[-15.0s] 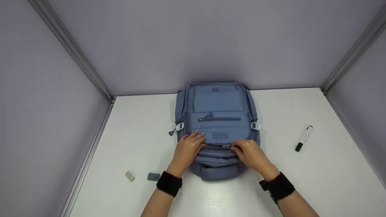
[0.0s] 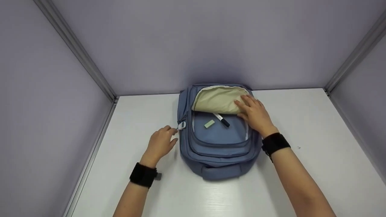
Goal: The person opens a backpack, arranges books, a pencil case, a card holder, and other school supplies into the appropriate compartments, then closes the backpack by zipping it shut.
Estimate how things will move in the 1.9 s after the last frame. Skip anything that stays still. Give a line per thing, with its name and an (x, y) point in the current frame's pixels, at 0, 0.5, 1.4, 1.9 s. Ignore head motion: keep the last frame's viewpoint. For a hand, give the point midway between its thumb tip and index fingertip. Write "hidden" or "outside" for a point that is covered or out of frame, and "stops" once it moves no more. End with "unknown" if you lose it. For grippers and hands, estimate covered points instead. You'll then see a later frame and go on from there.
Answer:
small dark blue-gray block: (157, 177) (157, 177) (166, 155) (188, 131)
left hand: (178, 134) (163, 167) (170, 154) (194, 130)

